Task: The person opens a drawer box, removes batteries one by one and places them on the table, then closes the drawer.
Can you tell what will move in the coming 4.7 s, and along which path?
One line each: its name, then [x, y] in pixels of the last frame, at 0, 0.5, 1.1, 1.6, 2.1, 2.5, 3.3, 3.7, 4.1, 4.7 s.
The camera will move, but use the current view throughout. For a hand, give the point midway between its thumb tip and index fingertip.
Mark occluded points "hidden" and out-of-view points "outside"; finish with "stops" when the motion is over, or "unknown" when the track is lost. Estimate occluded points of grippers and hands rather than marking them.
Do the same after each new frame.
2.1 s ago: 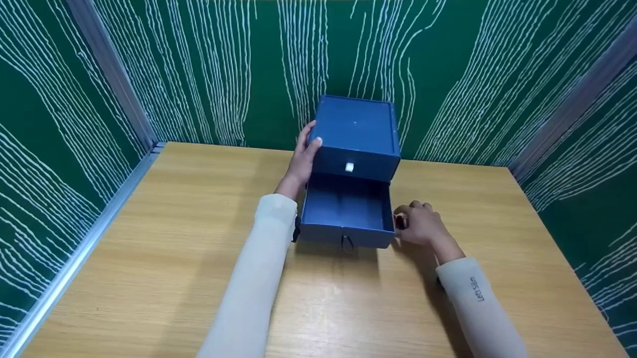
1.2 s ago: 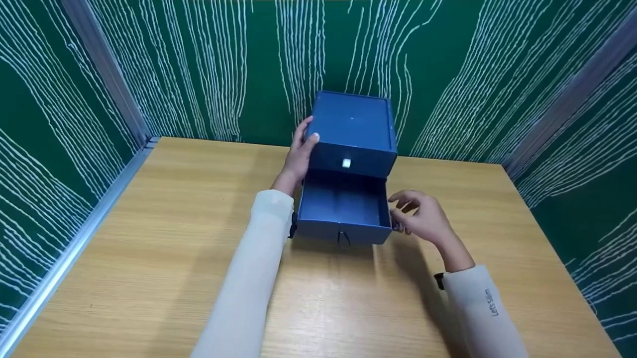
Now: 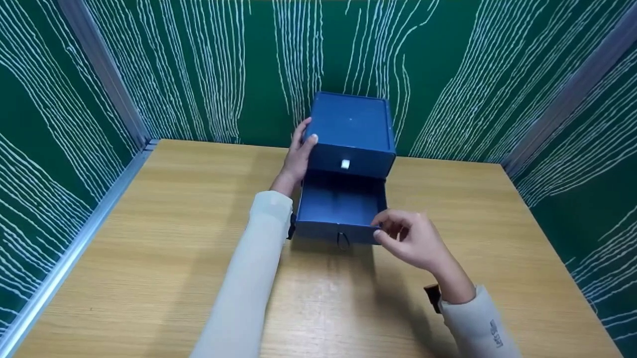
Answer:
blue drawer with black loop handle: [342, 209] [342, 209] [342, 209] [342, 209] [342, 209] [342, 207] [339, 202] [340, 196] [341, 189] [342, 184]
right hand: [387, 228] [373, 246] [362, 258] [358, 253] [355, 249] [354, 248] [351, 236] [352, 223] [354, 208] [355, 197]

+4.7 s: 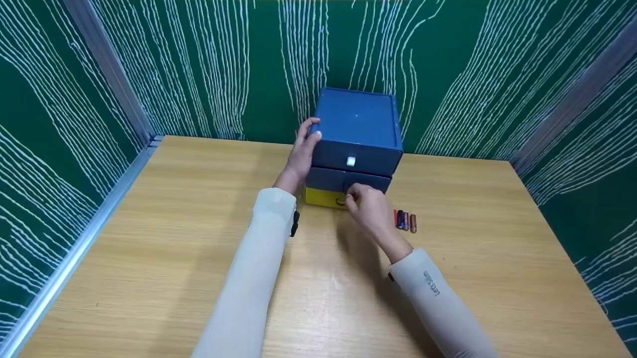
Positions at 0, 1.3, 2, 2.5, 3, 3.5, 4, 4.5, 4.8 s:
right hand: [361, 195] [358, 208] [351, 211] [351, 211] [353, 208] [353, 212] [355, 216] [357, 220] [356, 224]

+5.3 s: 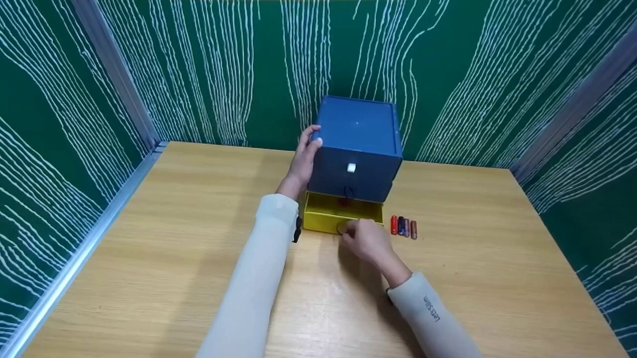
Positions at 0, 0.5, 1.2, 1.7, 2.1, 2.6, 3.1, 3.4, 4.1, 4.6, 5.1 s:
right hand: [355, 235] [355, 246] [354, 253] [353, 257] [353, 259] [356, 264] [353, 252] [357, 238] [358, 222] stops

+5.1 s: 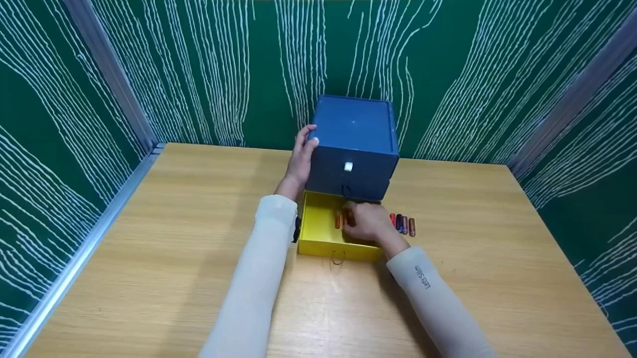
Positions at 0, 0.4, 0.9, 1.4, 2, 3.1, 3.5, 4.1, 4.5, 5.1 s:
red battery: [346, 219] [346, 219] [345, 219] [345, 219] [344, 220] [347, 220] [348, 221] [351, 220] [354, 220] [362, 217]
right hand: [356, 216] [361, 221] [360, 220] [358, 221] [354, 219] [356, 220] [358, 221] [361, 221] [365, 220] [373, 217]

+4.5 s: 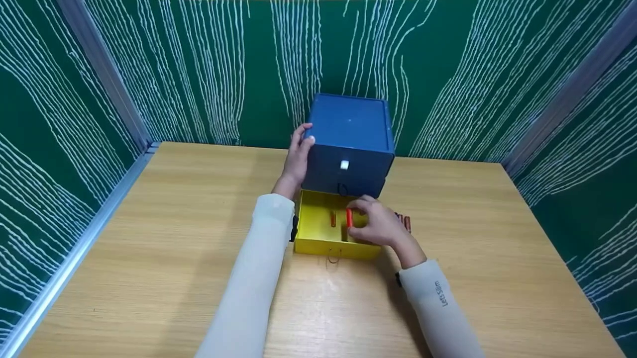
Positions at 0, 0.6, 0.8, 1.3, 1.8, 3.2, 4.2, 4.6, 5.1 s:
red battery: [349, 218] [358, 216] [362, 213] [373, 212] [386, 207] [388, 213] [385, 214] stops
right hand: [360, 218] [369, 216] [372, 214] [384, 212] [397, 208] [398, 212] [395, 213] stops

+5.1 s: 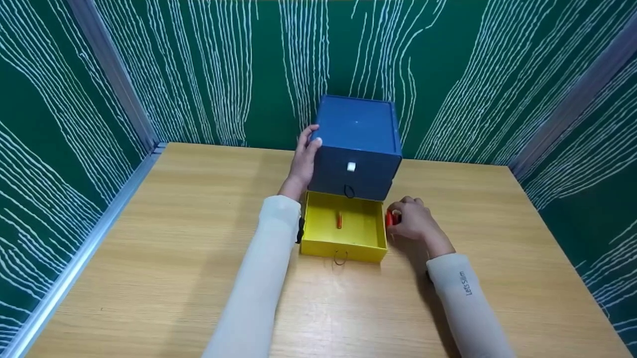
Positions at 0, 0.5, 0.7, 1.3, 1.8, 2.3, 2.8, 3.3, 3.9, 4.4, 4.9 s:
right hand: [399, 219] [398, 220] [399, 221] [398, 221] [402, 215] [404, 216] [404, 213] [404, 211] [402, 210] [398, 210] [386, 211]

